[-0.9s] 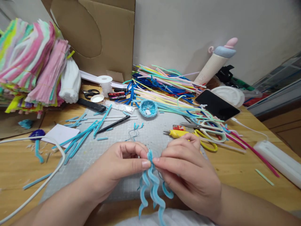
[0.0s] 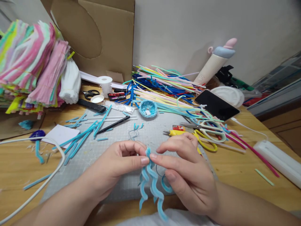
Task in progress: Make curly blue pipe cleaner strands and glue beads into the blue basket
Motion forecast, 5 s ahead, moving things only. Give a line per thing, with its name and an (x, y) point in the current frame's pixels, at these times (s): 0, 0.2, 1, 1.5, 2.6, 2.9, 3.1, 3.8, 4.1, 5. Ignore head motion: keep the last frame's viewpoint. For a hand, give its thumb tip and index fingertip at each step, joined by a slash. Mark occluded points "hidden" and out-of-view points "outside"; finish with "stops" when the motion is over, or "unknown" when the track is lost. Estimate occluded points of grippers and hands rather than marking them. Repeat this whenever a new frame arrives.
bunch of curly blue pipe cleaner strands: (150, 178) (150, 174) (151, 165) (152, 165) (151, 170) (151, 169) (150, 168) (150, 168) (151, 168) (153, 175)
left hand: (152, 160)/(147, 160) (151, 159)/(146, 159) (149, 158)/(147, 160) (152, 159)/(151, 162) (152, 155)/(148, 159) (153, 154)/(148, 158) (151, 155)/(148, 148) (153, 159)/(151, 159) (152, 158)/(151, 157) (152, 160)/(153, 159)
right hand: (171, 168)/(151, 162) (169, 164)/(155, 159) (162, 154)/(162, 154) (156, 161)/(159, 163) (155, 163)/(152, 159) (156, 161)/(158, 163) (158, 160)/(159, 163) (157, 169)/(154, 164) (168, 163)/(161, 158) (155, 165)/(152, 161)

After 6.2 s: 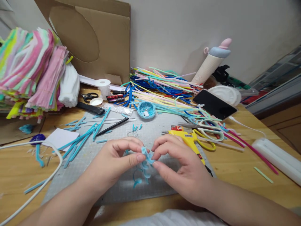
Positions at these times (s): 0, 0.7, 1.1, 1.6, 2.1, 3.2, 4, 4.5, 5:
bunch of curly blue pipe cleaner strands: (146, 164) (141, 159) (138, 155) (135, 153) (139, 156) stops
yellow hot glue gun: (189, 140) (189, 140) (188, 141) (239, 144) (193, 151) (190, 157) stops
left hand: (147, 155)/(147, 158) (141, 146)/(139, 145) (135, 139)/(136, 138) (134, 140)/(133, 138) (138, 143)/(136, 142) (140, 145)/(136, 146) stops
right hand: (155, 162)/(154, 163) (188, 145)/(202, 154) (188, 151)/(195, 153) (235, 136)/(220, 152) (186, 162)/(175, 158) (182, 164)/(178, 170) (183, 163)/(178, 178) (183, 163)/(179, 175) (181, 164)/(178, 171)

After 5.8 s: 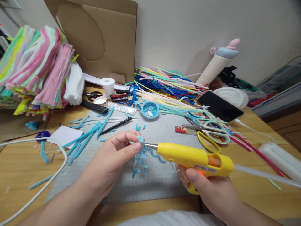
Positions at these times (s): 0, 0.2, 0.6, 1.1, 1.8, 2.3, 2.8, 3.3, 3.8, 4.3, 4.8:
bunch of curly blue pipe cleaner strands: (143, 156) (143, 156) (142, 156) (136, 146) (118, 137) (119, 144) (134, 157) (141, 163) stops
yellow hot glue gun: (197, 159) (196, 159) (194, 160) (202, 151) stops
curly wire strand with fuzzy blue ends: (141, 130) (141, 130) (141, 130) (141, 130) (141, 130) (139, 134) (160, 157) (162, 178) (169, 177) (169, 169) (173, 179)
left hand: (143, 144)/(140, 144) (143, 143)/(140, 143) (142, 143)/(140, 144) (135, 133)/(133, 132) (113, 119)/(117, 119) (117, 125)/(119, 124) (139, 138)/(137, 137) (146, 145)/(145, 144) stops
right hand: (184, 167)/(176, 168) (183, 167)/(179, 174) (182, 168)/(184, 181) (200, 157)/(187, 165) (161, 137)/(160, 141) (138, 132)/(141, 133) (163, 143)/(162, 148) (165, 165)/(164, 172) (164, 162)/(164, 162) (162, 155)/(166, 152) (162, 160)/(165, 160)

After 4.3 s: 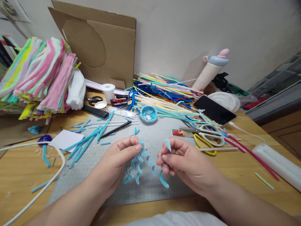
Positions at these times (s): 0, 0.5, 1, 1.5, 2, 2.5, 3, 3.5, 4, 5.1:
bunch of curly blue pipe cleaner strands: (140, 161) (140, 162) (140, 163) (141, 170) (141, 169) (141, 171) (141, 168) (148, 169) (146, 172) (144, 171)
curly wire strand with fuzzy blue ends: (163, 164) (166, 172) (169, 178) (163, 163) (161, 163) (162, 164) (166, 168) (176, 176) (159, 177) (158, 172)
left hand: (144, 146)/(142, 147) (146, 146)/(143, 146) (145, 146)/(145, 146) (144, 151)/(145, 151) (145, 152)/(147, 149) (146, 154)/(144, 153) (146, 152)/(144, 153) (150, 153)/(150, 153) (152, 157)/(151, 156) (152, 156)/(150, 155)
right hand: (159, 155)/(163, 153) (160, 160)/(163, 161) (163, 168)/(165, 167) (166, 157)/(157, 155) (163, 158)/(156, 157) (164, 156)/(157, 157) (169, 161)/(161, 160) (178, 165)/(172, 163) (163, 168)/(155, 171) (161, 163)/(153, 165)

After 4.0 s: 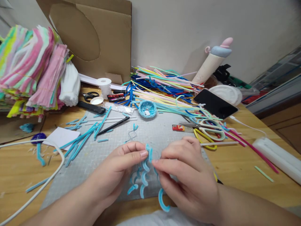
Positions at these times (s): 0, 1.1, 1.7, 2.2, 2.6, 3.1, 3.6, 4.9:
bunch of curly blue pipe cleaner strands: (144, 169) (142, 169) (142, 168) (144, 166) (144, 166) (145, 163) (148, 164) (143, 152)
curly wire strand with fuzzy blue ends: (158, 178) (157, 171) (157, 170) (154, 170) (153, 170) (154, 168) (157, 169) hidden
left hand: (150, 154)/(149, 153) (150, 153)/(149, 152) (151, 153)/(149, 152) (149, 151)/(145, 151) (149, 150)/(146, 152) (150, 150)/(147, 150) (152, 157)/(149, 158) (138, 141)/(133, 144)
right hand: (162, 166)/(153, 169) (160, 161)/(152, 162) (159, 160)/(151, 162) (160, 160)/(148, 157) (163, 155)/(147, 156) (164, 156)/(148, 156) (161, 152)/(151, 163) (158, 161)/(159, 157)

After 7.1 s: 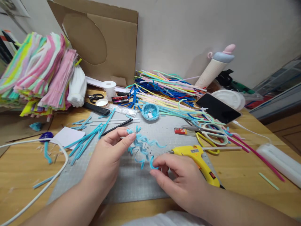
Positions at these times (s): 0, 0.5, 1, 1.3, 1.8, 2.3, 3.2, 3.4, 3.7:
bunch of curly blue pipe cleaner strands: (142, 148) (148, 156) (149, 156) (150, 158) (149, 157) (148, 157) (149, 160) stops
left hand: (136, 134)/(130, 136) (145, 147)/(141, 149) (146, 148)/(145, 151) (146, 149)/(146, 151) (146, 147)/(144, 150) (144, 146)/(143, 149) (147, 151)/(147, 154) stops
right hand: (153, 172)/(155, 174) (165, 155)/(162, 156) (161, 155)/(160, 157) (160, 156)/(158, 160) (158, 156)/(158, 159) (156, 157)/(154, 158) (153, 157)/(157, 163) stops

